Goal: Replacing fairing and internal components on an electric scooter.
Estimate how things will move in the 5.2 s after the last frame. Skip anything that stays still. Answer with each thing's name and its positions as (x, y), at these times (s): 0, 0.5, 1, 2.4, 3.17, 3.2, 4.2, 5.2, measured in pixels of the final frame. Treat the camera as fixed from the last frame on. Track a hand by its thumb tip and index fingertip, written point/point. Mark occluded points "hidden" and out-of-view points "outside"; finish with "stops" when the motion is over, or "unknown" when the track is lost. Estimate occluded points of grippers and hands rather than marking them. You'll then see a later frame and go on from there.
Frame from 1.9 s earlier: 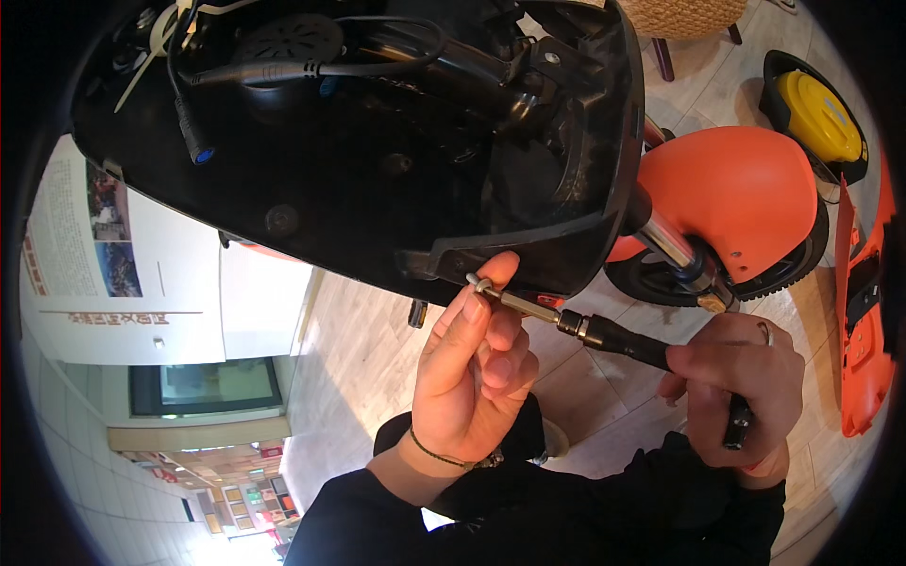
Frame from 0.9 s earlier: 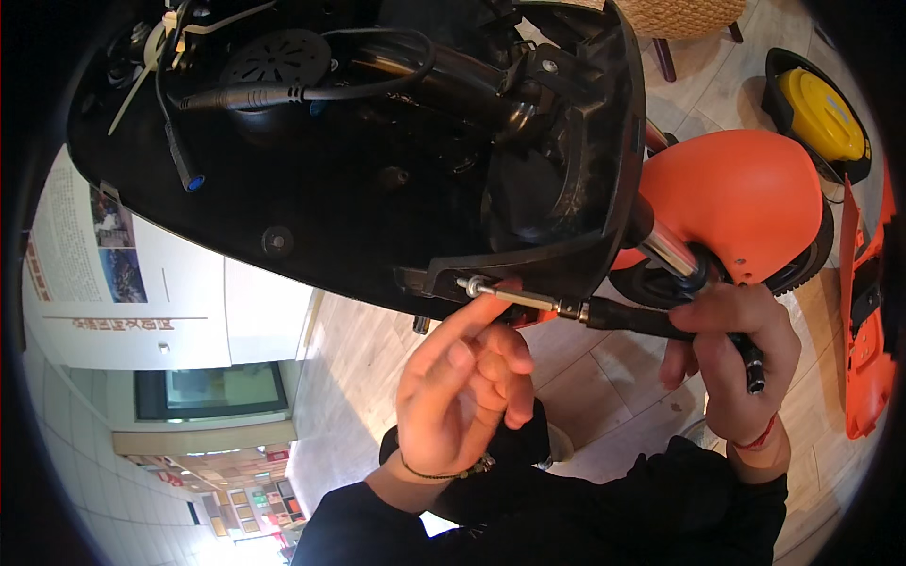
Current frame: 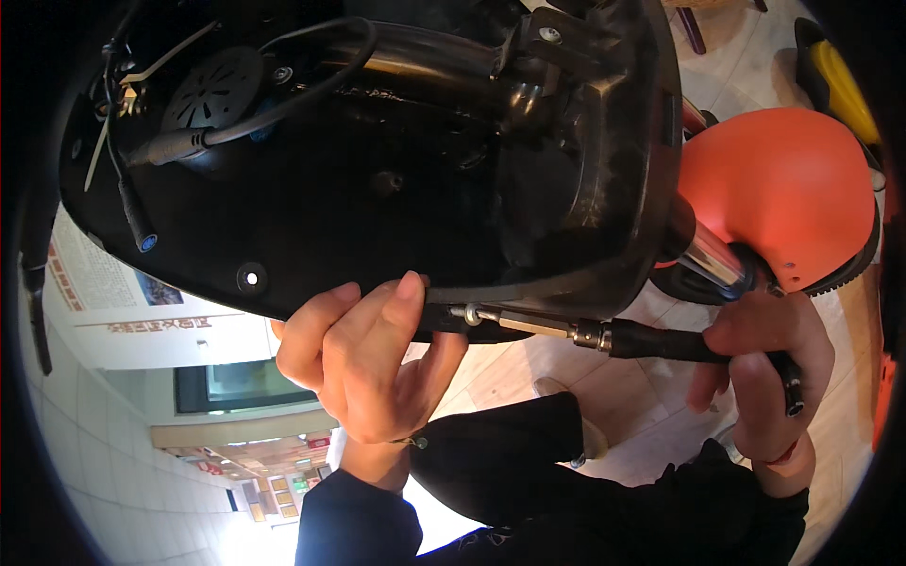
black-handled ratchet screwdriver: (648, 342) (647, 349) (645, 351) (642, 370) (629, 375) (628, 375) (634, 378) (670, 324)
small silver screw: (467, 314) (458, 323) (462, 327) (459, 323) (452, 325) (452, 326) (447, 313) (456, 303)
left hand: (446, 302)/(409, 278) (461, 304)/(387, 267) (438, 294)/(407, 256) (456, 316)/(413, 280) (390, 329)/(225, 294) (388, 325)/(229, 292) (450, 341)/(244, 320) (501, 310)/(410, 272)
right hand: (747, 355)/(727, 337) (747, 355)/(725, 340) (738, 358)/(720, 346) (736, 397)/(726, 391) (705, 396)/(713, 396) (703, 395)/(713, 394) (699, 431)/(719, 399) (814, 303)/(766, 310)

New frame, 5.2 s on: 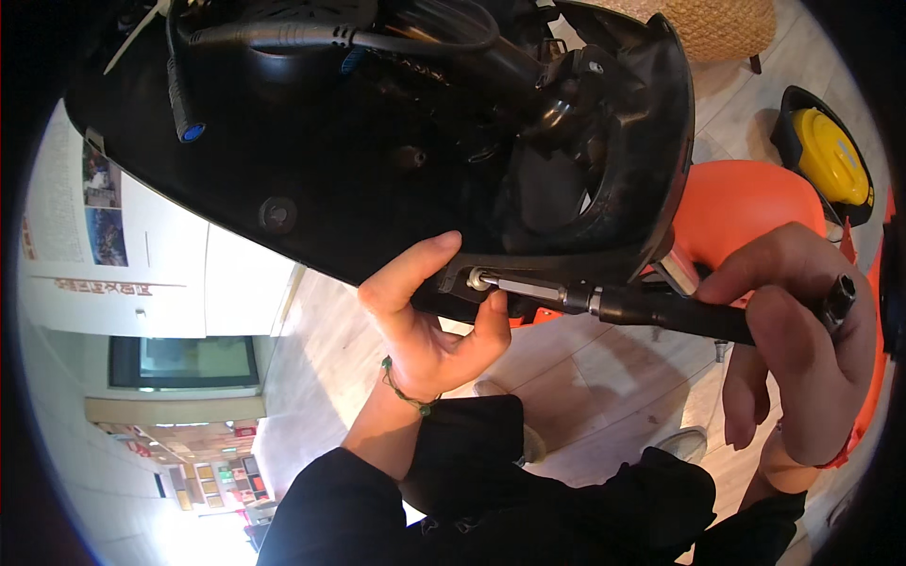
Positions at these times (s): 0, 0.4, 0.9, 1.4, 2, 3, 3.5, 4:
black-handled ratchet screwdriver: (662, 310) (671, 318) (666, 334) (676, 326) (665, 320) (651, 392) (614, 383) (614, 353)
small silver screw: (477, 279) (491, 282) (500, 276) (512, 275) (504, 271) (566, 348) (538, 340) (535, 313)
left hand: (498, 296)/(431, 246) (472, 414)/(447, 372) (511, 326)/(585, 302) (536, 288)/(610, 273) (522, 282)/(598, 273) (555, 355)/(590, 352) (534, 345)/(559, 338) (523, 315)/(551, 305)
right hand: (773, 296)/(735, 304) (770, 300)/(737, 311) (759, 355)/(729, 335) (769, 344)/(742, 333) (735, 368)/(765, 305) (684, 415)/(696, 402) (642, 403)/(654, 391) (644, 368)/(659, 362)

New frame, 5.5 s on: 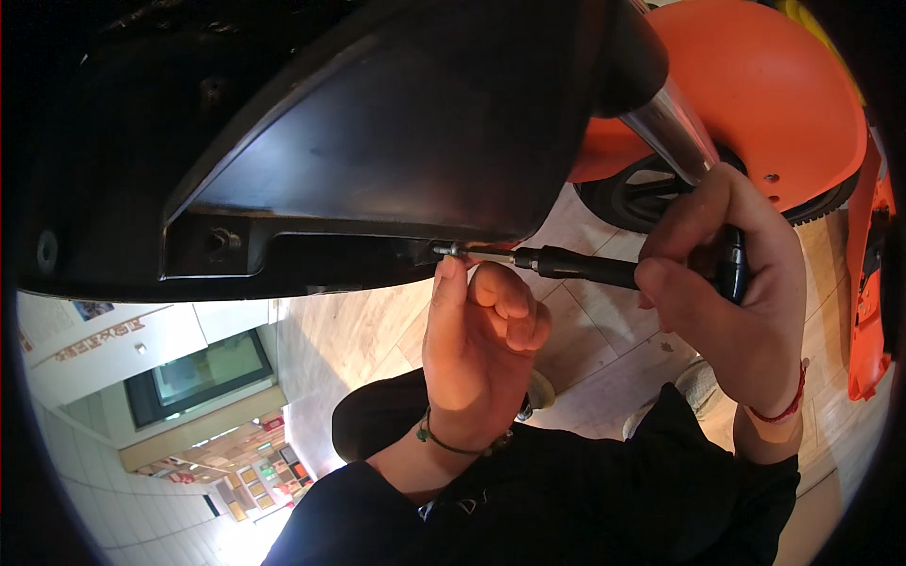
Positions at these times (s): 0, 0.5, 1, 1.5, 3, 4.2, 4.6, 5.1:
black-handled ratchet screwdriver: (589, 269) (591, 265) (591, 269) (590, 276) (631, 229) (662, 208) (607, 237) (595, 266)
small silver screw: (449, 250) hidden hidden hidden (494, 226) (573, 179) (487, 220) (448, 252)
left hand: (449, 261)/(495, 260) (402, 270)/(482, 246) (404, 253)/(471, 278) (410, 258)/(466, 303) (460, 246)/(488, 292) (500, 277)/(541, 317) (328, 225)/(359, 202) (330, 228)/(280, 226)
right hand: (657, 273)/(687, 260) (657, 275)/(687, 262) (657, 288)/(684, 270) (648, 295)/(679, 280) (686, 271)/(698, 242) (692, 254)/(715, 213) (660, 268)/(683, 237) (638, 295)/(665, 259)

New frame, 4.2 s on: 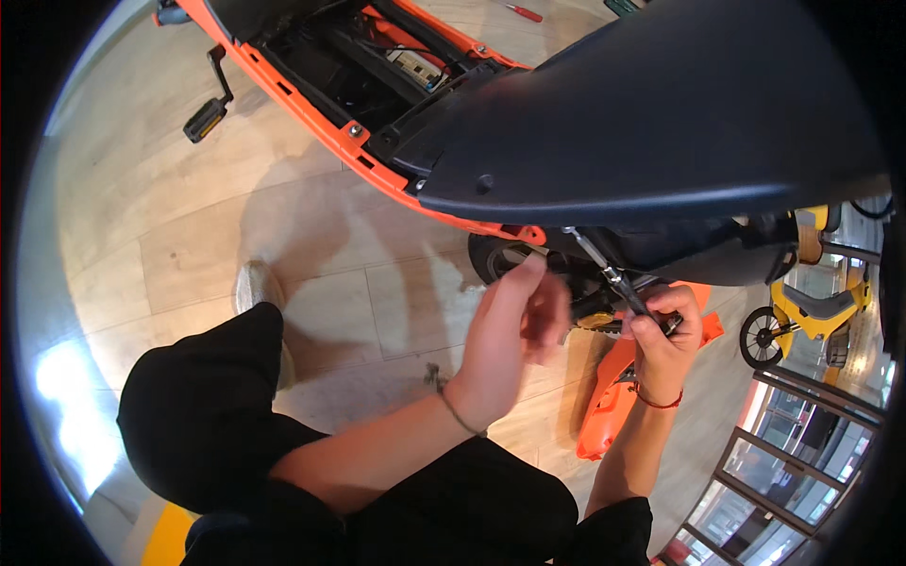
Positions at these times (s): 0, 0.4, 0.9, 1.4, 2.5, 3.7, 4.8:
black-handled ratchet screwdriver: (623, 287) (599, 284) (601, 299) (575, 301) (554, 294) (565, 295) (605, 310)
small silver screw: (569, 229) (538, 213) (581, 235) (564, 222) hidden hidden hidden
left hand: (531, 264)/(552, 312) (539, 102)/(540, 113) (473, 79)/outside (561, 68)/(542, 36) (539, 227)/(502, 218) (508, 214)/(535, 152) (499, 244)/(505, 216)
right hand: (632, 318)/(652, 307) (616, 317)/(636, 309) (601, 326)/(628, 315) (573, 330)/(601, 320) (553, 324)/(576, 314) (564, 327)/(590, 317) (604, 341)/(629, 334)

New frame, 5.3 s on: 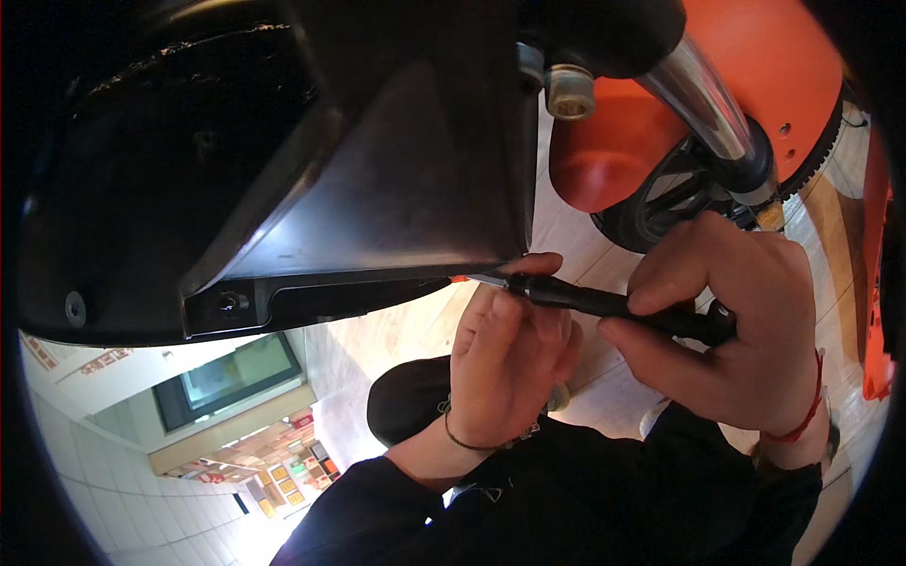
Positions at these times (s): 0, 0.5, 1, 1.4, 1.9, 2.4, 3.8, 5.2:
black-handled ratchet screwdriver: (589, 300) (588, 295) (583, 297) (592, 302) (586, 311) (574, 289) (600, 282) (586, 345)
small silver screw: hidden hidden hidden hidden hidden hidden (444, 272) (477, 330)
left hand: (479, 300)/(542, 257) (483, 289)/(537, 255) (473, 287)/(528, 261) (462, 289)/(526, 271) (454, 278)/(515, 305) (480, 297)/(537, 253) (512, 280)/(559, 260) (469, 337)/(484, 331)
right hand: (643, 326)/(667, 308) (627, 320)/(667, 299) (616, 327)/(666, 297) (637, 331)/(656, 285) (619, 351)/(617, 306) (621, 323)/(610, 288) (664, 345)/(635, 279) (633, 371)/(614, 333)

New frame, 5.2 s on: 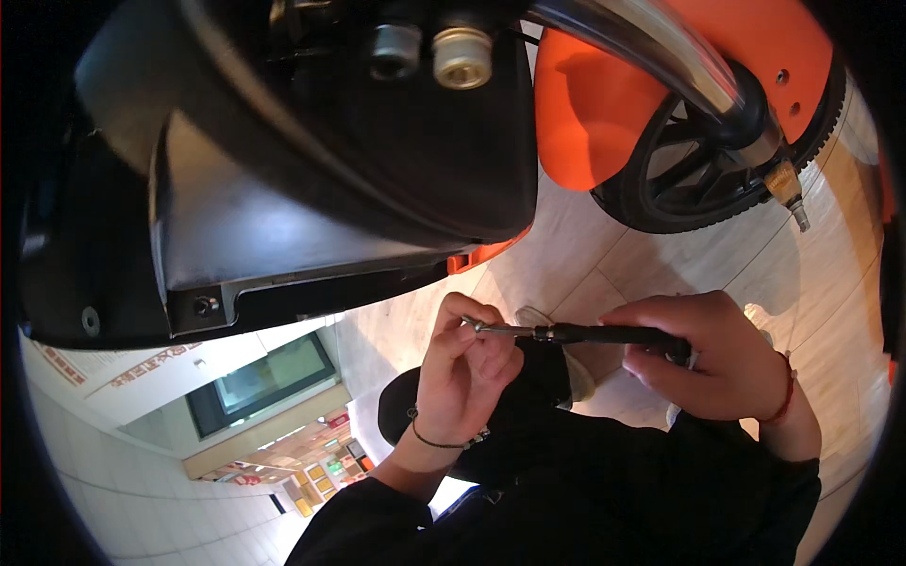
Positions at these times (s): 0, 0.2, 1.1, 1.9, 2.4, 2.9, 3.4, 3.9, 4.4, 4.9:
black-handled ratchet screwdriver: (592, 334) (586, 340) (654, 284) (654, 284) (654, 284) (654, 284) hidden hidden hidden hidden
small silver screw: (471, 323) (468, 319) (509, 305) hidden hidden (463, 306) (485, 310) (479, 271) (475, 281) (461, 282)
left hand: (466, 330)/(481, 322) (461, 325)/(475, 316) (507, 326)/(522, 307) (395, 322)/(377, 241) (388, 327)/(396, 234) (376, 334)/(394, 232) (455, 266)/(432, 237) (451, 273)/(393, 236) (401, 248)/(408, 217) (419, 247)/(422, 238)
right hand: (640, 362)/(619, 320) (629, 359)/(610, 319) (558, 339)/(532, 296) (507, 326)/(501, 309) (510, 331)/(506, 311) (513, 318)/(500, 295) (500, 323)/(501, 310) (493, 297)/(489, 274) (481, 309)/(488, 287) (468, 305)/(466, 282)

